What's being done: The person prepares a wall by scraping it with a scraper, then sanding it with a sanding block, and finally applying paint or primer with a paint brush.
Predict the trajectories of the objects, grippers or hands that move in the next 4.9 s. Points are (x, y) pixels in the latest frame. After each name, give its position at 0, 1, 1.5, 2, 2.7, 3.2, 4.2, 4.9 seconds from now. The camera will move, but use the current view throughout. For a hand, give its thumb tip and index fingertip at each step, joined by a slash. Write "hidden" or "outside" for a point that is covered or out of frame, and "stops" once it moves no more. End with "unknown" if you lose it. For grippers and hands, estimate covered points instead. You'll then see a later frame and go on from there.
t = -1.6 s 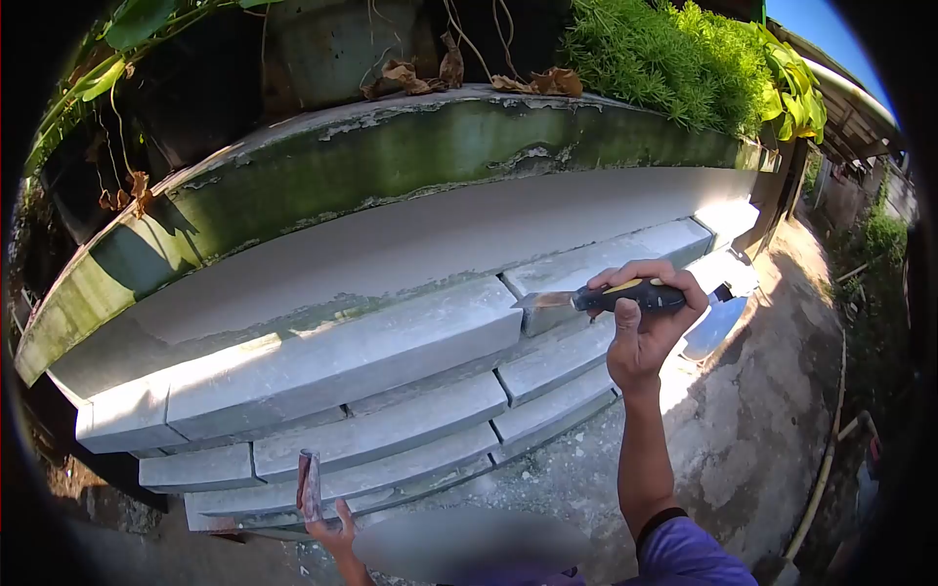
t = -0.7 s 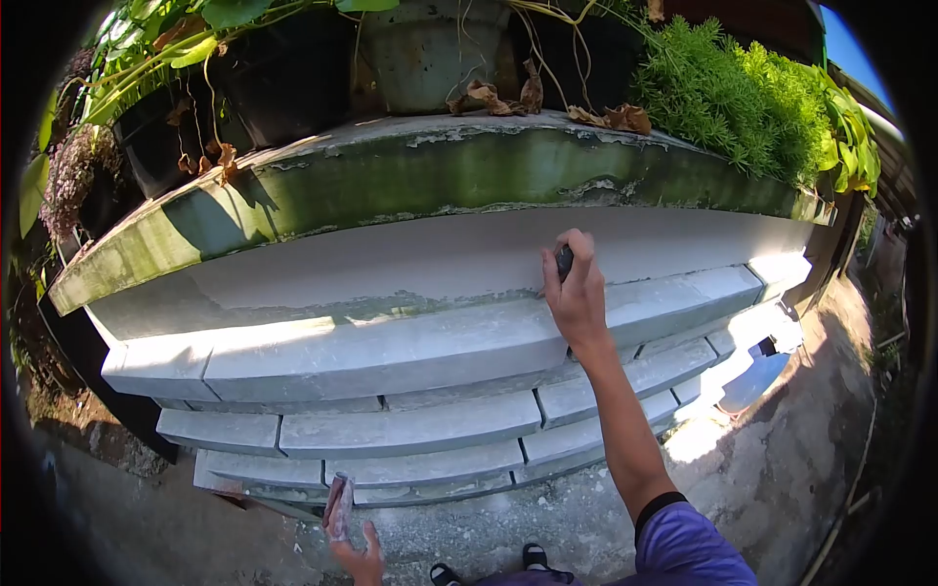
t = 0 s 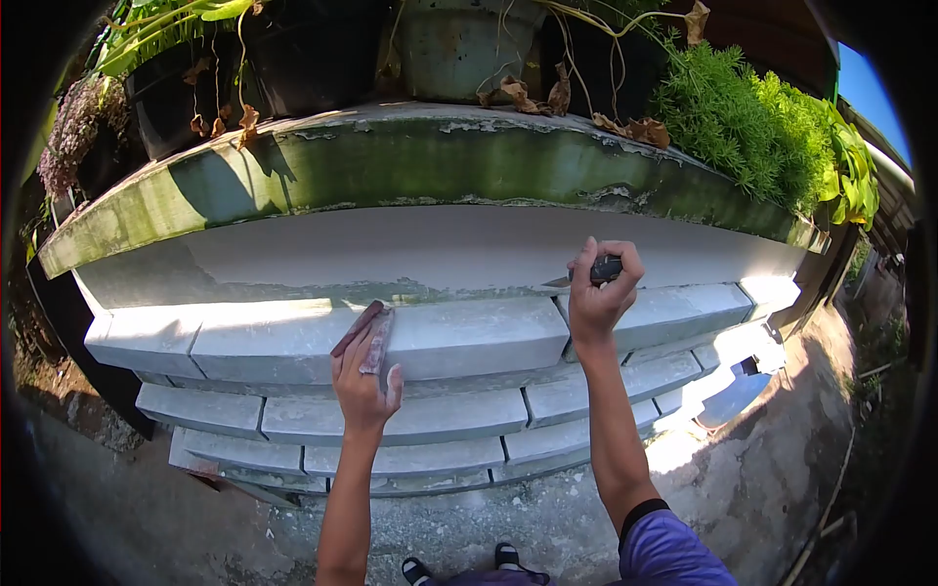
black-handled metal scraper: (595, 272) (586, 257) (585, 255) (590, 260) (589, 268) (625, 279) (597, 278) (680, 383)
right hand: (589, 244)/(613, 250) (583, 222)/(603, 230) (584, 223)/(600, 230) (588, 231)/(607, 242) (575, 227)/(595, 238) (619, 238)/(644, 256) (577, 229)/(596, 241) (703, 370)/(718, 400)

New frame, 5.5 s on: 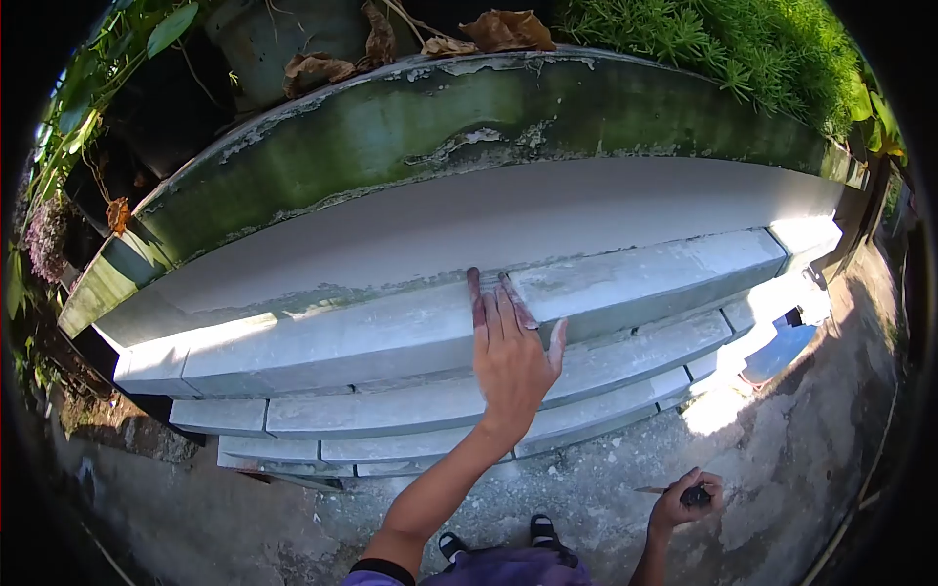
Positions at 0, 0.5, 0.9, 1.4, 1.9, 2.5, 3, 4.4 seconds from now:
black-handled metal scraper: (686, 495) (691, 467) (659, 430) (642, 227) (584, 228) (591, 248) (601, 322) (670, 239)
folded reddish sandpaper: (498, 300) (549, 300) (411, 483) (426, 543) (401, 536) (368, 517) (358, 499) (422, 507)
left hand: (554, 324)/(511, 290) (593, 332)/(568, 291) (433, 493)/(417, 469) (446, 546)/(433, 528) (416, 543)/(399, 526) (375, 533)/(367, 525) (355, 508)/(351, 502) (421, 525)/(422, 528)
right hand: (694, 472)/(703, 485) (687, 451)/(696, 452) (686, 414)/(697, 405) (641, 199)/(671, 207) (596, 187)/(613, 205) (580, 204)/(603, 221) (620, 339)/(640, 334) (661, 210)/(685, 205)

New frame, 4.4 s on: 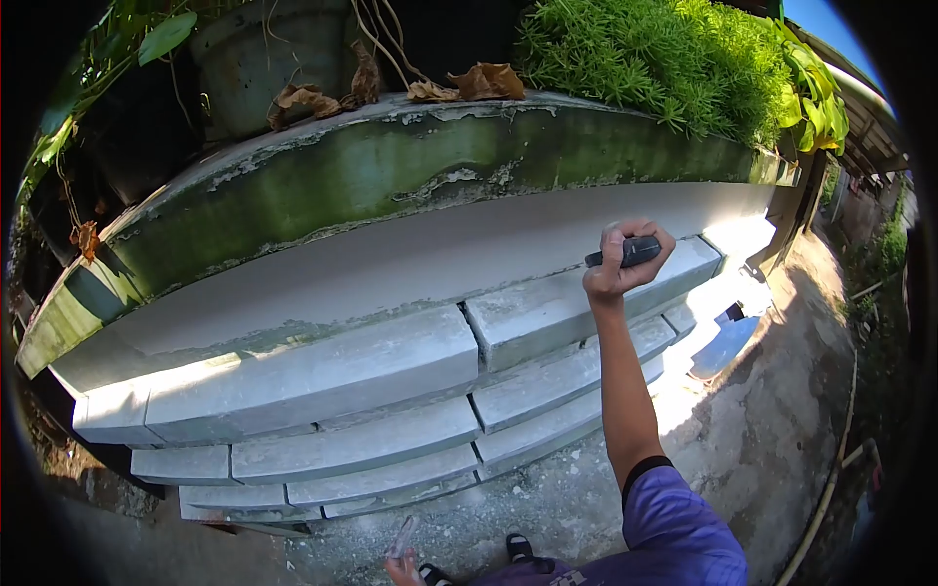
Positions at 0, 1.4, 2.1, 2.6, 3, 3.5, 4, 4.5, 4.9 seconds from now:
black-handled metal scraper: (616, 255) (596, 229) (633, 331) (535, 361) (593, 359) (547, 382) (527, 376) (528, 375) (492, 386)
folded reddish sandpaper: (403, 538) (389, 536) (336, 522) (314, 510) (249, 528) (265, 525) (269, 534) stops
left hand: (406, 556)/(408, 558) (398, 554)/(386, 549) (348, 539)/(344, 528) (327, 527)/(322, 516) (269, 542)/(261, 536) (277, 541)/(276, 533) (281, 550)/(273, 541) (279, 553)/(273, 553) (282, 552)/(277, 546)
right hand: (606, 231)/(627, 225) (588, 203)/(599, 214) (654, 338)/(654, 330) (535, 378)/(551, 366) (582, 376)/(599, 365) (542, 400)/(562, 389) (530, 391)/(548, 380) (524, 394)/(545, 381) (494, 403)/(513, 390)

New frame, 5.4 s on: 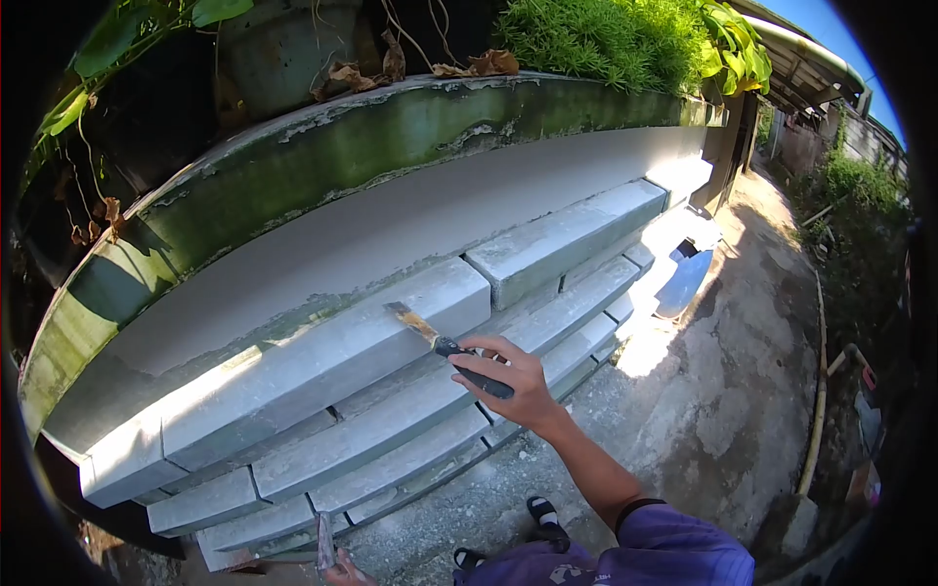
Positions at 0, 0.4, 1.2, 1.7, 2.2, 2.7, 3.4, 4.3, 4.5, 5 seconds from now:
black-handled metal scraper: (447, 349) (497, 312) (425, 353) (432, 314) (470, 296) (549, 279) (526, 280) (612, 262) (576, 258) (527, 283)
folded reddish sandpaper: (324, 541) (337, 534) (345, 528) (324, 540) (324, 538) (318, 503) (323, 369) (489, 268) (469, 353) (393, 482)
left hand: (344, 558)/(336, 559) (354, 545)/(347, 545) (362, 543)/(359, 546) (343, 554)/(332, 550) (344, 554)/(335, 552) (340, 513)/(311, 499) (368, 387)/(327, 355) (536, 284)/(498, 255) (509, 366)/(476, 329) (426, 490)/(398, 460)
right hand: (467, 370)/(464, 348) (502, 346)/(503, 326) (449, 401)/(426, 364) (426, 346)/(418, 316) (473, 325)/(467, 297) (545, 304)/(555, 277) (545, 304)/(543, 281) (607, 285)/(621, 270) (579, 285)/(584, 264) (531, 311)/(543, 284)

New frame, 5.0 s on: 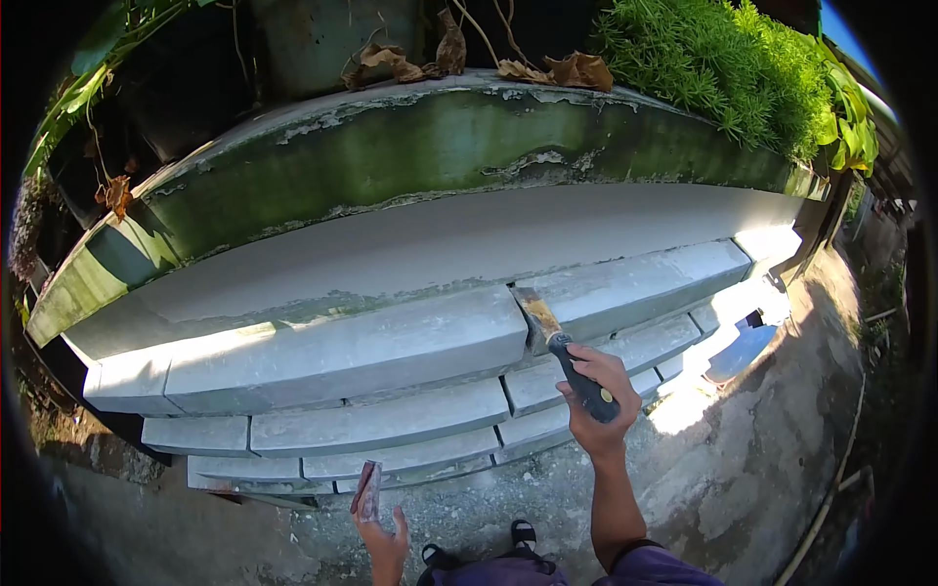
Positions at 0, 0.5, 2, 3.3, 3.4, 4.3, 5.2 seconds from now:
black-handled metal scraper: (563, 350) (372, 301) (367, 298) (359, 307) (347, 307) (458, 262) (499, 258)
folded reddish sandpaper: (366, 491) (318, 509) (278, 503) hidden hidden (291, 513) (329, 530)
left hand: (396, 509)/(378, 473) (345, 528)/(326, 494) (299, 519)/(286, 489) unknown
right hand: (559, 380)/(579, 361) (363, 310)/(374, 305) (355, 287)/(358, 278) (343, 290)/(347, 284) (336, 293)/(343, 293) (463, 243)/(492, 237) (493, 242)/(522, 232)

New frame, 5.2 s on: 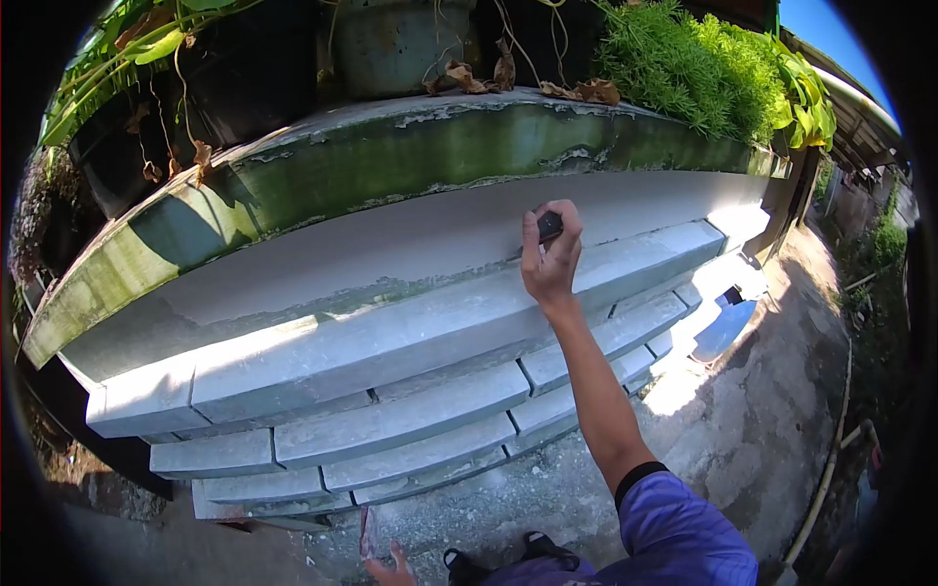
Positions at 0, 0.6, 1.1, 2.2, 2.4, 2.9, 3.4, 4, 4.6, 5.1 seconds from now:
black-handled metal scraper: (547, 229) (665, 352) (699, 438) (691, 427) (687, 426) (685, 303) (586, 230) (583, 241) (569, 225) (561, 229)
folded reddish sandpaper: (368, 533) (434, 540) (439, 328) (603, 308) (569, 404) (512, 529) (463, 541) (409, 530) (387, 525) (380, 532)
left hand: (394, 548)/(369, 546) (460, 547)/(429, 527) (471, 335)/(443, 315) (623, 341)/(619, 306) (585, 429)/(578, 404) (506, 549)/(511, 547) (457, 556)/(455, 543) (397, 536)/(399, 526) (383, 519)/(384, 511) (380, 516)/(379, 508)
right hand: (539, 218)/(565, 207) (670, 362)/(701, 387) (701, 440)/(722, 446) (689, 428)/(710, 431) (685, 428)/(707, 428) (708, 295)/(721, 298) (572, 200)/(595, 208) (564, 202)/(582, 213) (577, 197)/(594, 205) (570, 204)/(587, 211)

